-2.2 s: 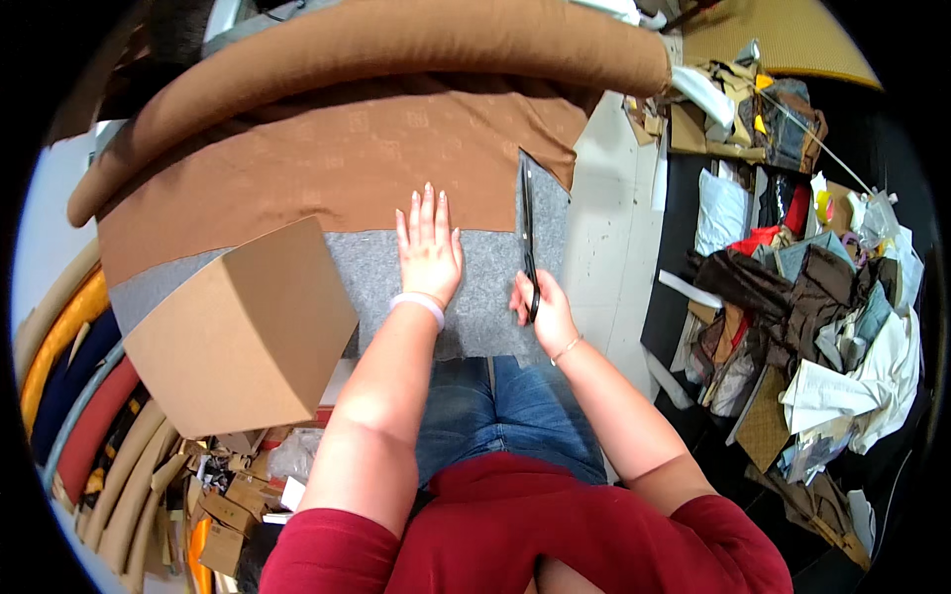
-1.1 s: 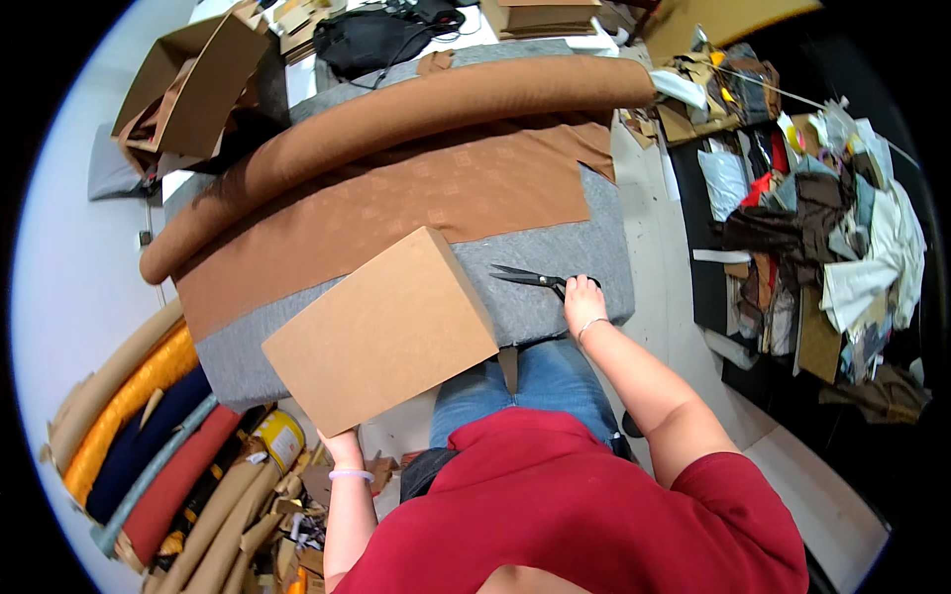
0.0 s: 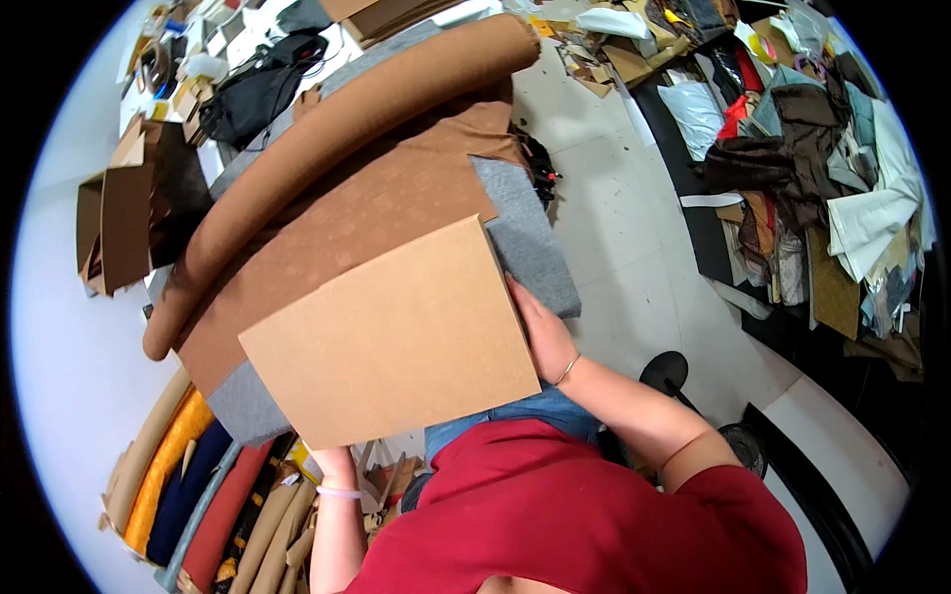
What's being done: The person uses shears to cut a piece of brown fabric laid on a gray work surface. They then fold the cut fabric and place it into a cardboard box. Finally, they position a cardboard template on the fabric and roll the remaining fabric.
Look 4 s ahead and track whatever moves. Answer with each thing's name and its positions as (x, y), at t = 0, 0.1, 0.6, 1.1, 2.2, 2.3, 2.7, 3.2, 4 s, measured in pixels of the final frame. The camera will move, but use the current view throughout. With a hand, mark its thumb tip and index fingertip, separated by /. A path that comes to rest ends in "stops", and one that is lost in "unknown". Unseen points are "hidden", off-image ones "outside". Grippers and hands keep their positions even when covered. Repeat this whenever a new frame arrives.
open cardboard box: (392, 336) (407, 338) (429, 342) (440, 344) (391, 354) (375, 353) (336, 345) (330, 336) (251, 385)
left hand: (330, 411)/(323, 403) (346, 412)/(337, 404) (356, 417)/(349, 406) (359, 420)/(354, 407) (330, 421)/(329, 405) (292, 427)/(288, 411) (250, 462)/(207, 429) (251, 442)/(228, 412) (230, 430)/(222, 418)
right hand: (507, 334)/(511, 279) (516, 331)/(520, 283) (523, 323)/(524, 280) (520, 328)/(518, 295) (382, 428)/(353, 399) (362, 437)/(324, 404) (321, 438)/(281, 409) (329, 379)/(339, 335) (214, 432)/(192, 412)

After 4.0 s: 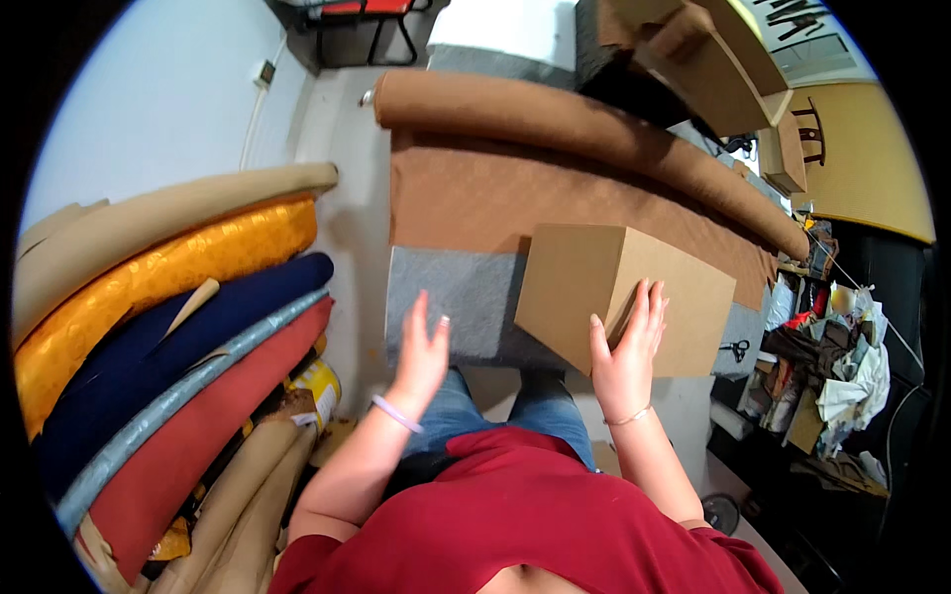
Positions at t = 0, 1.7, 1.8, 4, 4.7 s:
open cardboard box: (624, 300) (459, 276) (454, 274) (620, 293) (735, 346)
left hand: (444, 323)/(423, 295) (404, 298)/(397, 287) (403, 299)/(397, 288) (503, 309)/(483, 293) (675, 364)/(653, 343)
right hand: (598, 325)/(648, 283) (426, 343)/(464, 246) (422, 341)/(454, 246) (679, 336)/(684, 296) (758, 377)/(763, 347)

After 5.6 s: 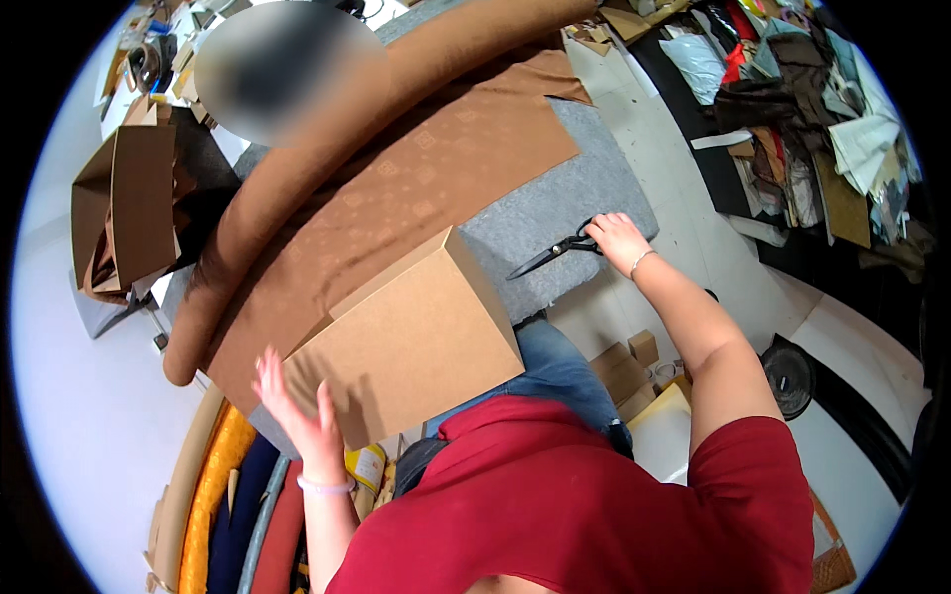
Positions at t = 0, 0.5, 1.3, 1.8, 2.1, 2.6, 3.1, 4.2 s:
black shears: (562, 248) (596, 222) (688, 143) (679, 173) (675, 178) (678, 185) (672, 168) (497, 58)
open cardboard box: (404, 342) (416, 336) (572, 217) (568, 211) (562, 209) (563, 212) (557, 212) (525, 250)
left hand: (323, 383)/(277, 356) (394, 301)/(365, 328) (558, 195)/(516, 214) (547, 181)/(510, 203) (533, 179)/(504, 199) (538, 181)/(506, 198) (541, 220)/(500, 178) (517, 376)/(493, 416)
right hand: (603, 242)/(593, 234) (643, 239)/(630, 221) (689, 176)/(693, 174) (688, 204)/(691, 202) (685, 209)/(688, 204) (688, 216)/(690, 212) (687, 197)/(690, 196) (561, 104)/(554, 82)

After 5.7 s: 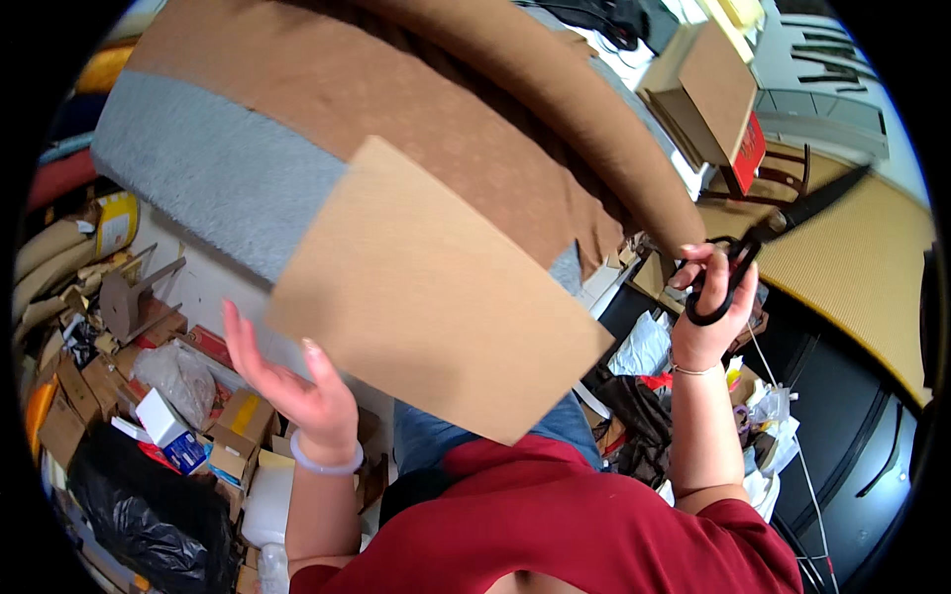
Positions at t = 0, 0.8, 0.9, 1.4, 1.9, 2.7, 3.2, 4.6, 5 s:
black shears: (770, 229) (588, 290) (582, 288) (581, 288) (579, 290) (581, 288) (578, 285) (573, 279) (573, 279)
open cardboard box: (431, 290) (445, 295) (446, 300) (400, 299) (391, 303) (406, 304) (443, 302) stops
left hand: (316, 338)/(249, 308) (497, 367)/(489, 324) (495, 370)/(488, 328) (414, 417)/(402, 387) (394, 429)/(390, 396) (428, 419)/(417, 388) (469, 396)/(412, 405) (488, 378)/(455, 350) (489, 377)/(454, 350)
right hand: (718, 256)/(711, 249) (604, 315)/(609, 313) (601, 313)/(605, 311) (602, 314)/(603, 312) (600, 315)/(604, 313) (603, 317)/(608, 313) (599, 313)/(603, 310) (593, 311)/(600, 306) (591, 312)/(599, 307)

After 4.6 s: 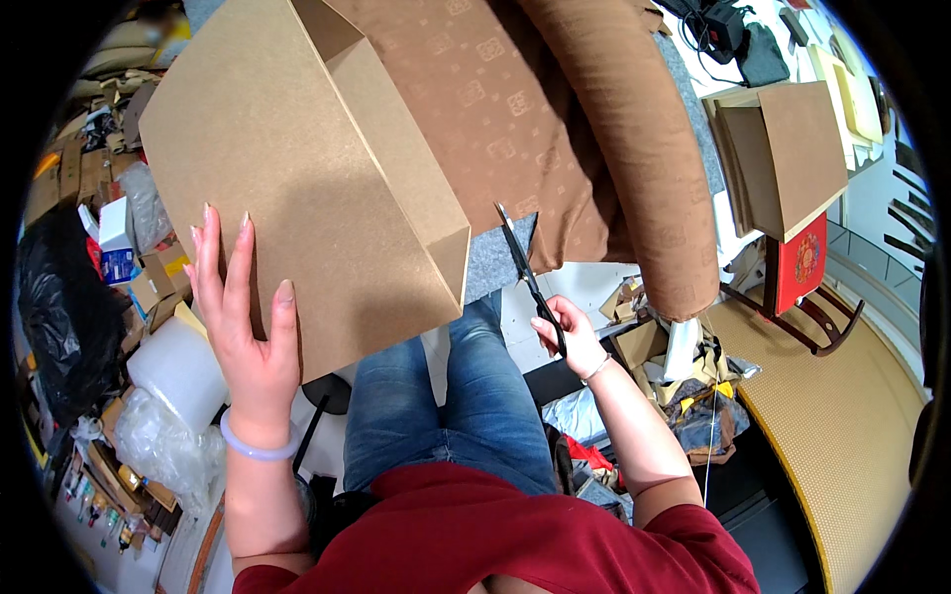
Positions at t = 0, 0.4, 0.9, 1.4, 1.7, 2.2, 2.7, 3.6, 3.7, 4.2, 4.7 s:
black shears: (528, 273) (527, 274) (524, 269) (523, 260) (521, 254) (517, 245) (514, 236) (503, 208) (499, 204) (494, 199) (491, 190)
open cardboard box: (308, 186) (310, 186) (307, 186) (303, 186) (300, 186) (295, 184) (295, 181) (301, 182) (298, 182) (193, 134) hidden
right hand: (531, 322)/(544, 322) (529, 322)/(542, 323) (525, 316)/(541, 316) (524, 311)/(540, 311) (521, 302)/(539, 304) (518, 295)/(534, 296) (512, 286)/(531, 288) (501, 255)/(526, 265) (498, 250)/(523, 261) (492, 233)/(512, 248) (487, 233)/(507, 249)

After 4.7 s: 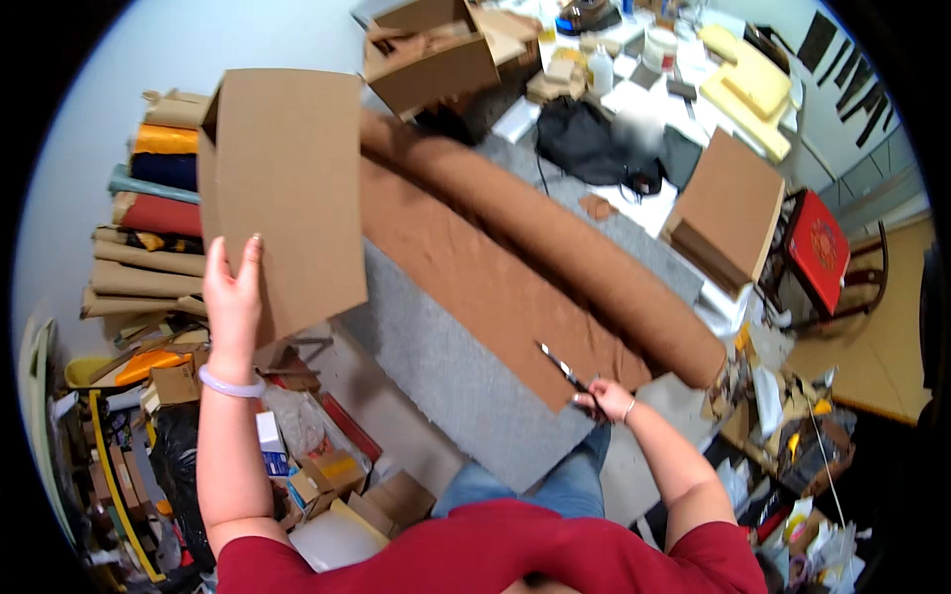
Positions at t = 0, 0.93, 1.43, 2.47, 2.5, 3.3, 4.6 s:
black shears: (566, 371) (569, 372) (568, 366) (549, 351) (550, 352) (538, 344) (520, 326)
open cardboard box: (285, 200) (358, 480) (447, 543) (449, 537) (446, 537) (377, 473) (388, 484)
left hand: (254, 240)/(252, 235) (346, 502)/(340, 500) (432, 558)/(429, 560) (441, 557)/(437, 558) (438, 557)/(434, 558) (364, 495)/(359, 493) (378, 502)/(375, 501)
right hand: (574, 398)/(590, 403) (578, 396)/(591, 399) (577, 389)/(592, 394) (560, 376)/(573, 381) (561, 376)/(572, 381) (542, 371)/(559, 376) (528, 352)/(544, 357)

